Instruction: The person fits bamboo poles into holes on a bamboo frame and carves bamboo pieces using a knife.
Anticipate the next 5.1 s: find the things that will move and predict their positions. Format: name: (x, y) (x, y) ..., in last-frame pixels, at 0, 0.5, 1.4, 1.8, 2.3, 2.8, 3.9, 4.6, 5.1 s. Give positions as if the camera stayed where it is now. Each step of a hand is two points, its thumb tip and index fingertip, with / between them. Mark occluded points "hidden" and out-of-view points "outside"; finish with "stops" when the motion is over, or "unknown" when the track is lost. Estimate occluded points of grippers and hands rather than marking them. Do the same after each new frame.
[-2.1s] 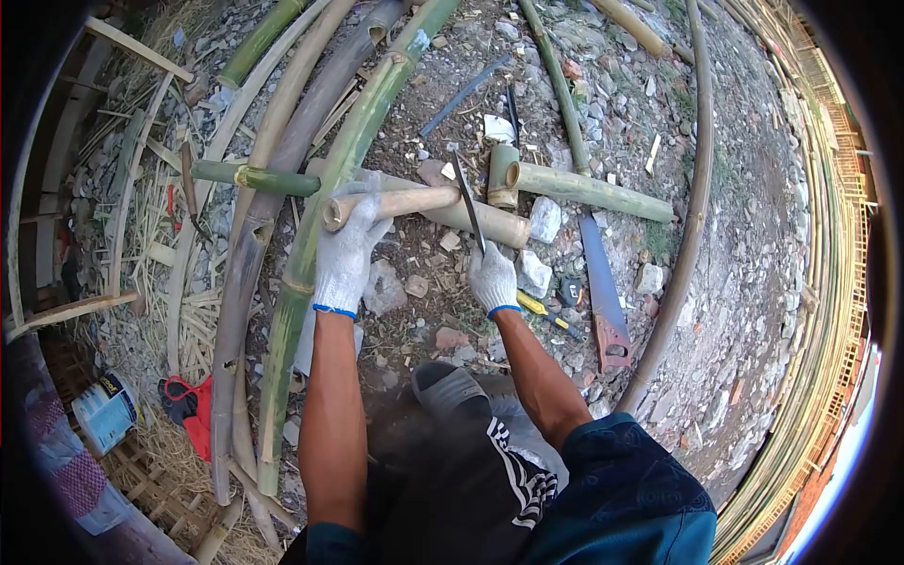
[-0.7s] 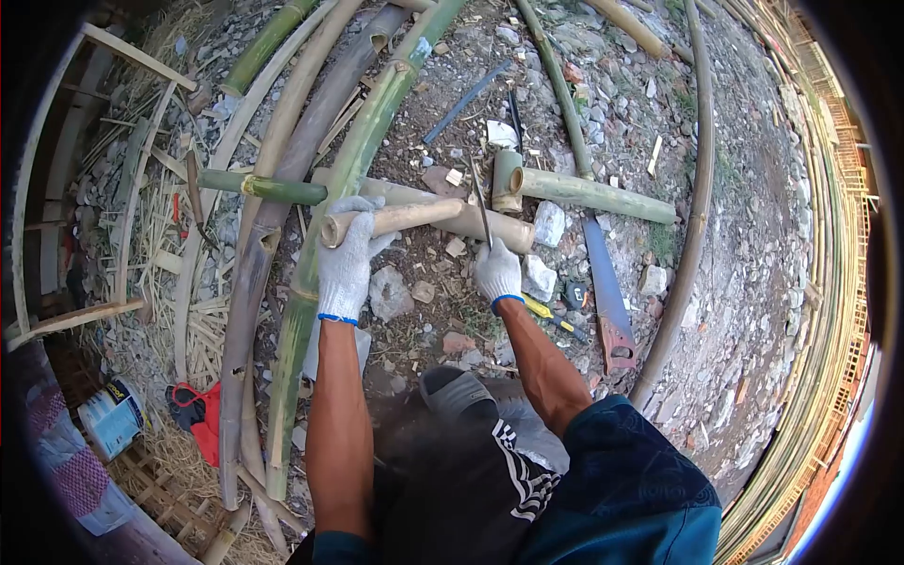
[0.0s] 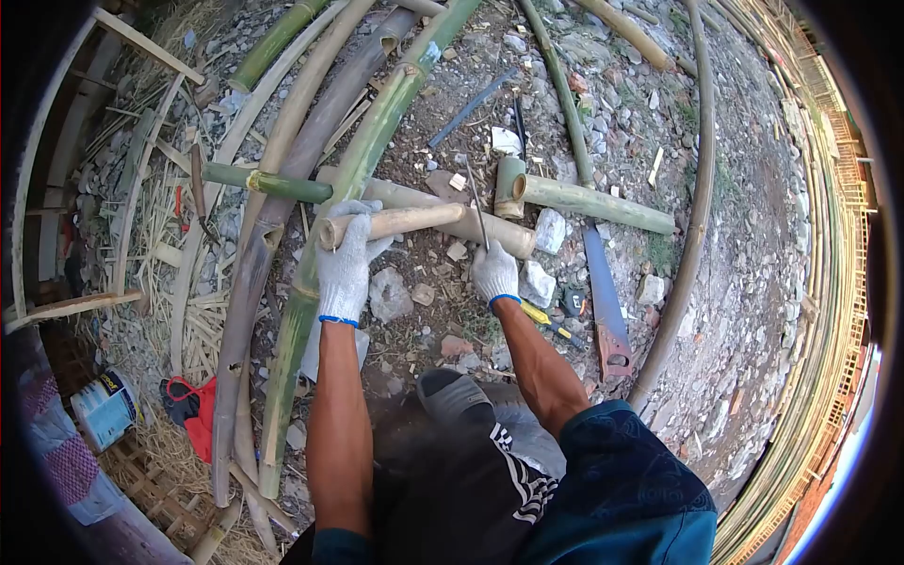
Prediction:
long dark-bladed knife: (479, 215) (481, 190) (474, 207) (463, 210) (472, 219) (475, 213) (472, 228) (476, 196) (469, 192)
left hand: (367, 218)/(366, 207) (357, 221)/(356, 213) (352, 211)/(348, 206) (354, 219)/(347, 212) (379, 245)/(367, 226) (376, 239)/(363, 220) (357, 222)/(350, 209) (372, 243)/(360, 230) (364, 245)/(358, 225)
right hand: (479, 244)/(485, 247) (481, 239)/(483, 242) (468, 236)/(473, 242) (465, 244)/(472, 252) (478, 250)/(483, 255) (481, 250)/(486, 258) (477, 263)/(481, 266) (477, 243)/(480, 248) (477, 237)/(482, 241)

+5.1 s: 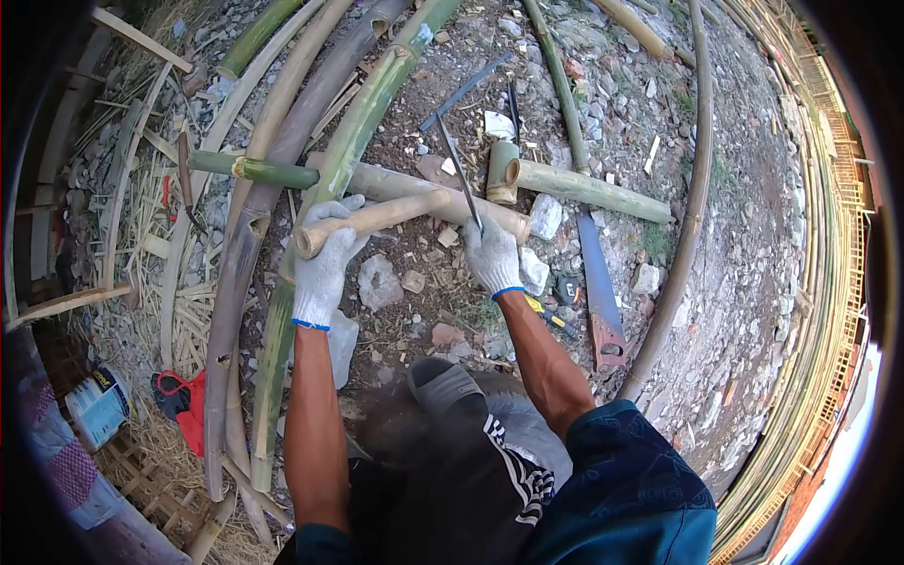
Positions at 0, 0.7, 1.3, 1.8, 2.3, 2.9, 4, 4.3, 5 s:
long dark-bladed knife: (460, 177) (446, 189) (460, 216) (447, 187) (457, 180) (466, 203) (453, 188) (452, 188) (460, 206)
left hand: (351, 232)/(344, 211) (355, 232)/(348, 213) (368, 220)/(359, 202) (377, 243)/(371, 221) (376, 236)/(368, 215) (372, 251)/(368, 227) (346, 228)/(336, 220) (352, 217)/(342, 213) (342, 201)/(333, 202)
right hand: (469, 222)/(474, 227) (456, 232)/(460, 238) (461, 236)/(465, 237) (459, 218)/(462, 221) (462, 222)/(467, 227) (466, 225)/(474, 231) (447, 226)/(448, 232) (445, 224)/(444, 230) (448, 224)/(452, 238)

